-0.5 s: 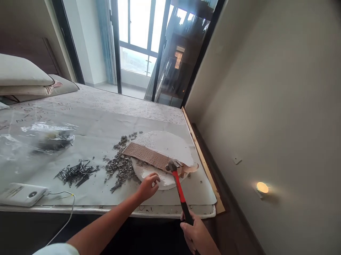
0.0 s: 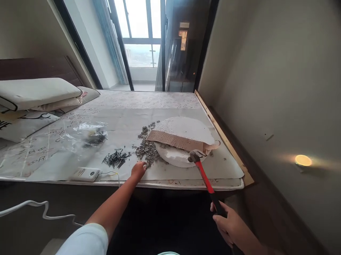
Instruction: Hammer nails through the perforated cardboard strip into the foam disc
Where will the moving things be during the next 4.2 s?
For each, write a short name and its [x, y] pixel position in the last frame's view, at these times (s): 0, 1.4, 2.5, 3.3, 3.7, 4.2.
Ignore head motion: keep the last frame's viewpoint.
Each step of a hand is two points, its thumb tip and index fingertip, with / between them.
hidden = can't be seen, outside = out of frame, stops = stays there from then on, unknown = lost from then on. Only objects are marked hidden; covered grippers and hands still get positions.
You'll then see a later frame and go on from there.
red and black claw hammer: [207, 184] [223, 180] [226, 177] [225, 176] [224, 177] [222, 175]
metal nail: hidden [181, 137] [193, 133] [197, 136] stops
left hand: [145, 166]/[147, 165] [181, 136]/[182, 136] [191, 129]/[193, 131] [197, 132]/[197, 135] stops
right hand: [210, 214]/[210, 212] [226, 209]/[226, 206] [232, 203]/[231, 201] [231, 202]/[229, 198] [231, 206]/[228, 202] [227, 201]/[226, 199]

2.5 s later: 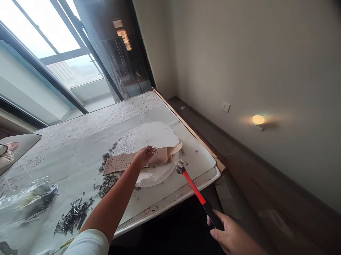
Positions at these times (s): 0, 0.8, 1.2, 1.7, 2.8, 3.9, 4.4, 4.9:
red and black claw hammer: [197, 193] [196, 192] [196, 192] [192, 193] [159, 158] [157, 159] [160, 163] [161, 159]
metal nail: [153, 149] [159, 151] [156, 153] [157, 153] [154, 155] [151, 156] [149, 158] [153, 156]
left hand: [149, 146]/[152, 147] [157, 147]/[158, 150] [153, 146]/[155, 151] [155, 148]/[156, 152] [145, 148]/[152, 152] [147, 152]/[150, 153] [151, 156]/[146, 161] [156, 159]/[155, 164]
right hand: [210, 232]/[209, 227] [209, 230]/[206, 224] [211, 233]/[208, 226] [204, 233]/[203, 227] [170, 186]/[169, 178] stops

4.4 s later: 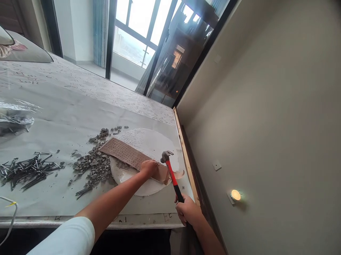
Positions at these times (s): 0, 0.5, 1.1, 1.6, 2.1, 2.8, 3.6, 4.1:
red and black claw hammer: [173, 178] [175, 175] [177, 175] [169, 182] [174, 176] [171, 182] [170, 240] [175, 238]
left hand: [159, 164]/[154, 166] [159, 170]/[156, 173] unknown
right hand: [179, 208]/[176, 200] [176, 206]/[175, 199] [177, 206]/[176, 199] [174, 207]/[173, 201] [173, 207]/[173, 201] [169, 212]/[168, 206] outside outside

